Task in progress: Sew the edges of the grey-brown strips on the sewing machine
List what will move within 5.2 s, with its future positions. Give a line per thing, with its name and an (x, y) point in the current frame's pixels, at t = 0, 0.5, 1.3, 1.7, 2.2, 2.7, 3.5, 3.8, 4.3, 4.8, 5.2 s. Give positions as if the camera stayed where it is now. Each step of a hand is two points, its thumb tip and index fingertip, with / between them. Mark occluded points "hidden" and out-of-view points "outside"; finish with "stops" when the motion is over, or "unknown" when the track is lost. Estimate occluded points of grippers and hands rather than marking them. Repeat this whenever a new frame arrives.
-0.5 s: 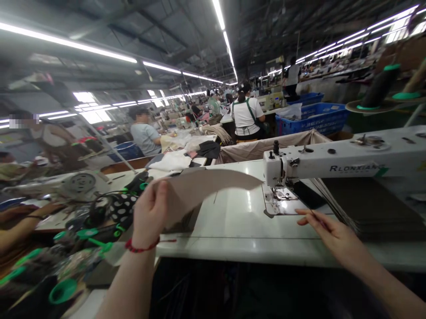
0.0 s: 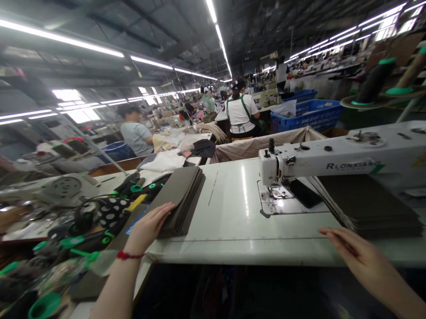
grey-brown strip: (367, 198) (327, 219) (261, 253) (259, 245) (265, 236) (265, 235) (262, 228) (261, 217) (259, 204) (257, 192) (255, 184)
small dark thread snips: (343, 243) (319, 249) (280, 259) (278, 210) (280, 212) stops
left hand: (169, 218)/(175, 207) (177, 223)/(177, 209) (264, 245)/(271, 227) (262, 232)/(267, 215) (268, 223)/(273, 207) (268, 223)/(273, 207) (264, 218)/(268, 205) (264, 218)/(268, 205) (264, 218)/(268, 206) (264, 218)/(268, 205) (264, 216)/(265, 201)

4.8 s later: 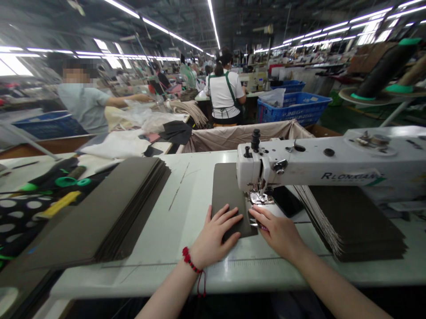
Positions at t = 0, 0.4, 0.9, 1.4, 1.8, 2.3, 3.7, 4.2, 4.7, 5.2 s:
grey-brown strip: (232, 198) (231, 188) (228, 178) (228, 176) (228, 176) (228, 177) (207, 251) (215, 248) (227, 254) (229, 255)
small dark thread snips: (258, 225) (259, 226) (259, 226) (259, 225) (259, 226) (259, 226) hidden hidden hidden (307, 305)
left hand: (238, 234)/(244, 217) (237, 231)/(242, 211) (239, 228)/(238, 206) (239, 228)/(237, 205) unknown

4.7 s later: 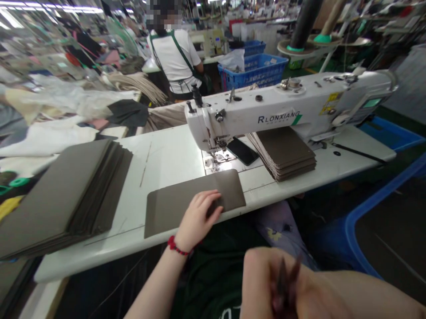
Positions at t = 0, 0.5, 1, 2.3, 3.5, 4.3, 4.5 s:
grey-brown strip: (194, 201) (195, 200) (195, 200) (197, 239) (192, 221) (50, 187) (54, 186)
small dark thread snips: hidden (256, 215) (252, 209) (245, 180) (226, 157) (243, 172) (260, 172)
left hand: (216, 207)/(219, 196) (242, 206)/(244, 207) (237, 207)/(238, 211) (96, 222)/(109, 230) (143, 215)/(147, 218) (36, 225)/(50, 205) (41, 233)/(53, 212)

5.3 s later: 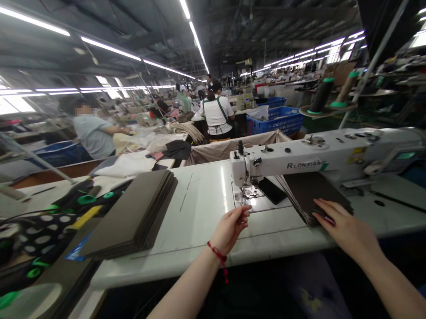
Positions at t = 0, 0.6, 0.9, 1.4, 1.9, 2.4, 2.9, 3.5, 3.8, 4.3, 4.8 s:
grey-brown strip: (319, 195) (321, 196) (274, 254) (229, 252) (239, 240) (238, 235) (237, 233) (234, 216) (233, 210) (230, 196) (228, 187)
small dark thread snips: (319, 221) (343, 229) (298, 222) (250, 214) (252, 217) stops
left hand: (242, 207)/(249, 208) (256, 188)/(265, 192) (262, 224)/(259, 212) (223, 240)/(231, 222) (236, 222)/(239, 207) stops

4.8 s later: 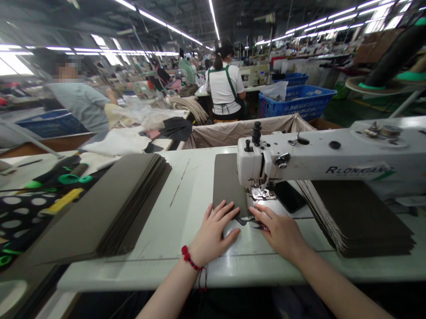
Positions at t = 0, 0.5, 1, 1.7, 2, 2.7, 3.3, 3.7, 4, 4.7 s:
grey-brown strip: (232, 186) (229, 174) (230, 173) (230, 173) (230, 173) (201, 257) (234, 268) (237, 269) (240, 274) (230, 285)
small dark thread snips: (260, 226) (260, 226) (260, 225) (261, 225) (259, 224) (294, 244) (327, 306) (314, 304) (310, 293) (317, 298)
right hand: (266, 226)/(252, 209) (268, 225)/(251, 209) (267, 226)/(251, 209) (265, 225)/(252, 209) (265, 226)/(252, 210) (286, 244)/(279, 236) (323, 310)/(318, 301) (316, 313)/(313, 313) (314, 303)/(313, 312) (301, 300)/(289, 270)

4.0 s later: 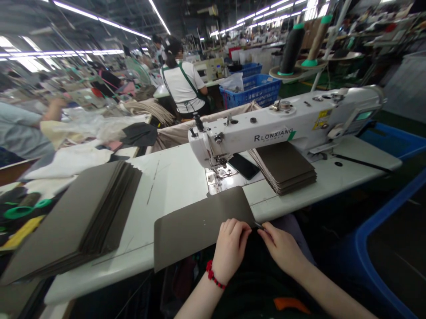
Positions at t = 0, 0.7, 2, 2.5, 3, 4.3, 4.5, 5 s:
grey-brown strip: (202, 225) (199, 229) (216, 249) (55, 210) (75, 208) (62, 221) stops
grey-brown strip: (284, 162) (284, 162) (284, 162) (284, 162) (284, 162) (211, 233) (196, 241) (212, 227)
small dark thread snips: (260, 227) (254, 222) (266, 194) (248, 211) (252, 216) (226, 202) (222, 200) (223, 196)
left hand: (247, 233)/(249, 236) (134, 264)/(142, 256) (124, 251)/(140, 249) (19, 233)/(37, 215) (61, 244)/(64, 227) (201, 213)/(187, 195) (186, 221)/(185, 202) (209, 206)/(209, 187)
right hand: (262, 231)/(263, 238) (246, 227)/(238, 214) (252, 204)/(254, 201) (239, 214)/(235, 210) (243, 217)/(240, 216) (222, 276)/(213, 274) (226, 202)/(215, 191) (227, 195)/(216, 185)

